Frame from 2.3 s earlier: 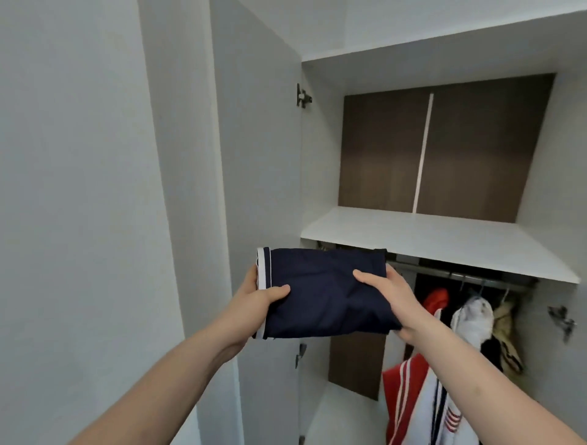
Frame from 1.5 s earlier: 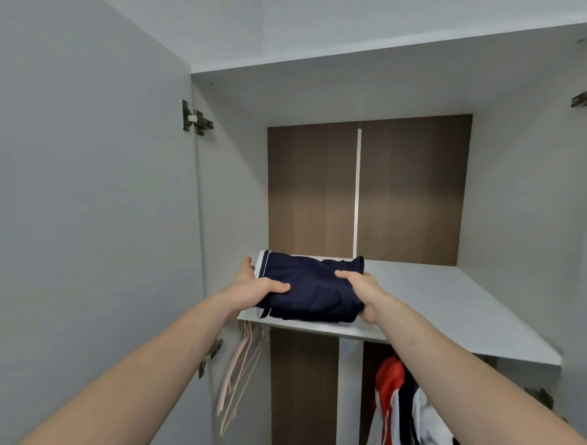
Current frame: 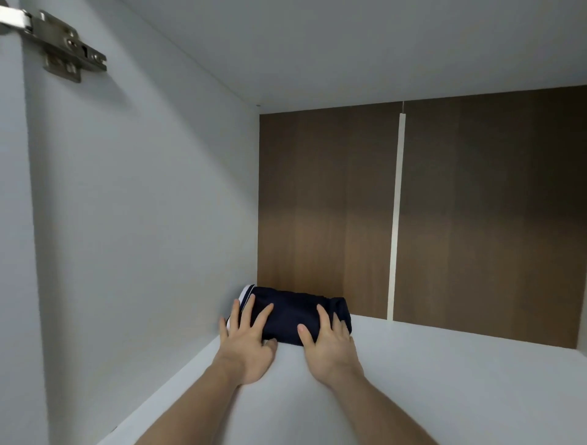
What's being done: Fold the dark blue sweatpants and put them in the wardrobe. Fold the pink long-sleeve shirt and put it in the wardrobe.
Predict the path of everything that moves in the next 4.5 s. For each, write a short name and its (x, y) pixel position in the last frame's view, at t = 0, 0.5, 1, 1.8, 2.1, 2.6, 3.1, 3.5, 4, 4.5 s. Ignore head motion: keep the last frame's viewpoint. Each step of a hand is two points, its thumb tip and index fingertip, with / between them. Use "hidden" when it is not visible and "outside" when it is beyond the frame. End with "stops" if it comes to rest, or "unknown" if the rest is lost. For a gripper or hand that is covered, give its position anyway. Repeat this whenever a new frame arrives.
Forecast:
left hand: (271, 335)/(269, 299) (271, 322)/(272, 291) (262, 349)/(252, 307) outside/(209, 425) unknown
right hand: (304, 322)/(320, 302) (302, 311)/(318, 293) (301, 347)/(331, 315) (282, 433)/(284, 375) outside unknown

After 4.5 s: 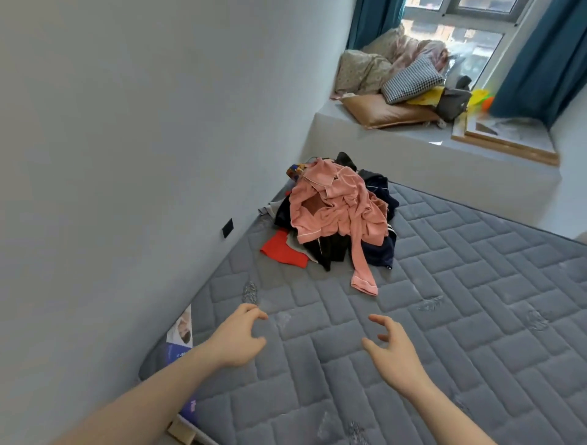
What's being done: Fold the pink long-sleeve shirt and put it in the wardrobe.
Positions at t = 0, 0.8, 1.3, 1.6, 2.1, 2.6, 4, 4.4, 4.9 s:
pink long-sleeve shirt: (339, 204) (339, 204) (336, 210) (337, 214) (339, 212) (338, 270) (330, 270) (306, 285) (393, 290)
left hand: (263, 342)/(266, 320) (288, 325)/(283, 291) (289, 322)/(284, 289) (315, 245)/(312, 241) (320, 247)/(321, 245) (270, 395)/(274, 401) (333, 228)/(341, 230) (281, 95)/(293, 109) (349, 251)/(339, 240)
right hand: (364, 341)/(368, 318) (346, 302)/(350, 287) (352, 328)/(355, 329) (354, 330)/(352, 333) (356, 332)/(356, 341) (333, 314)/(334, 326) (358, 314)/(381, 295) (410, 241)/(415, 250) (479, 105)/(462, 102)

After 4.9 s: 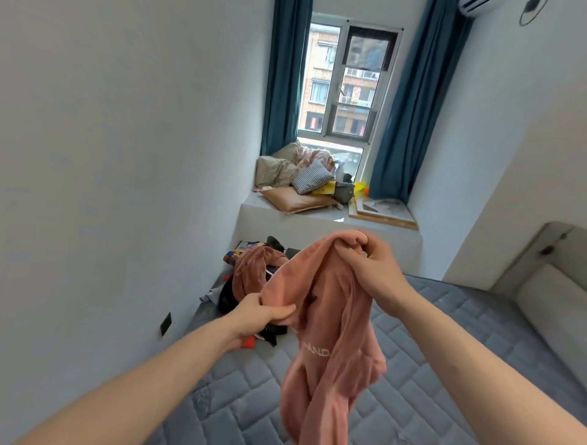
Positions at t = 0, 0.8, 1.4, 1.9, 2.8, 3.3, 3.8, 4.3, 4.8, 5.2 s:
pink long-sleeve shirt: (330, 339) (361, 399) outside outside outside outside outside outside outside outside
left hand: (301, 311)/(292, 307) (311, 320)/(281, 327) (276, 412)/(278, 414) (239, 420)/(231, 418) (239, 429)/(225, 423) (213, 401)/(207, 401) outside outside (245, 404)/(236, 412) (228, 381)/(197, 393)
right hand: (339, 242)/(334, 240) (456, 282)/(445, 283) (479, 417)/(469, 424) (422, 394)/(412, 388) outside outside outside outside outside outside

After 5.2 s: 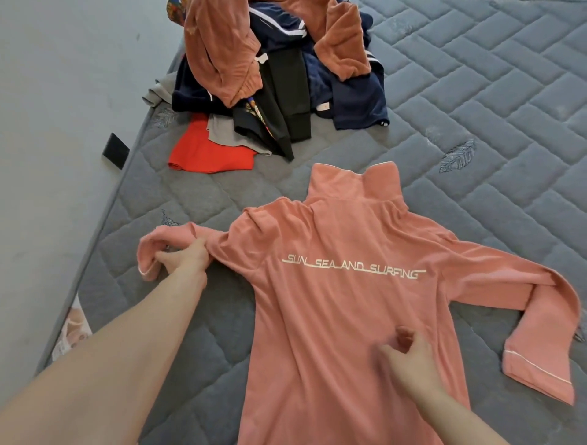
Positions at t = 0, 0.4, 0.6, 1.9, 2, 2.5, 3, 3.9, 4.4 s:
pink long-sleeve shirt: (349, 317) (367, 315) (373, 315) (369, 329) (362, 332) (382, 349) (405, 344) (420, 316) (423, 322)
left hand: (207, 229)/(161, 250) (263, 203)/(274, 182) (359, 269)/(373, 265) (290, 370)/(263, 352) (282, 397)/(249, 387) outside/(334, 412) outside (399, 196)/(395, 171) (441, 262)/(443, 233)
right hand: (378, 353)/(393, 332) (405, 327)/(420, 311) (446, 328)/(462, 314) (383, 338)/(383, 346) (371, 356)/(372, 345) outside/(449, 444) (523, 438)/(516, 428) (461, 357)/(466, 359) (455, 338)/(459, 319)

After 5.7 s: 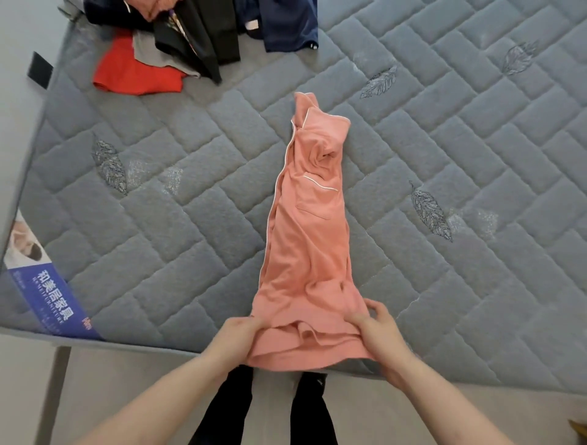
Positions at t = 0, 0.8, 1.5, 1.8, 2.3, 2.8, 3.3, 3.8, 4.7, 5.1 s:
pink long-sleeve shirt: (309, 243) (308, 207) (306, 201) (311, 202) (310, 188) (305, 228) (303, 240) (304, 232) (301, 221) (298, 221)
left hand: (274, 325)/(277, 338) (281, 234)/(248, 231) (297, 161)/(287, 157) (320, 110)/(285, 118) (310, 131)/(314, 115) (281, 275)/(298, 266) (296, 264)/(254, 258) (278, 267)/(283, 253) (279, 194)/(287, 216) (271, 207)/(250, 231)
right hand: (345, 316)/(354, 304) (329, 229)/(348, 207) (343, 181)/(360, 177) (329, 131)/(357, 131) (331, 135)/(332, 113) (331, 263)/(323, 254) (302, 249)/(338, 232) (315, 242)/(327, 231) (320, 250)/(321, 209) (306, 221)/(341, 209)

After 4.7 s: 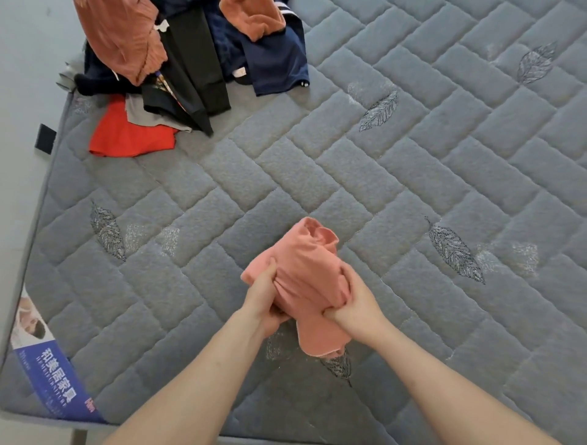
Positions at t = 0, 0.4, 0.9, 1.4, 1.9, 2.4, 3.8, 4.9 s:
pink long-sleeve shirt: (305, 280) (302, 278) (315, 281) (316, 277) (314, 280) (412, 414) hidden hidden
left hand: (277, 254)/(290, 273) (271, 266)/(251, 292) (315, 314)/(336, 259) (319, 306)/(346, 264) (306, 277)/(299, 253) (417, 414)/(399, 353) unknown
right hand: (327, 315)/(324, 268) (307, 287)/(349, 261) (340, 296)/(374, 267) (331, 295)/(355, 270) (343, 284)/(358, 271) outside/(468, 398) unknown

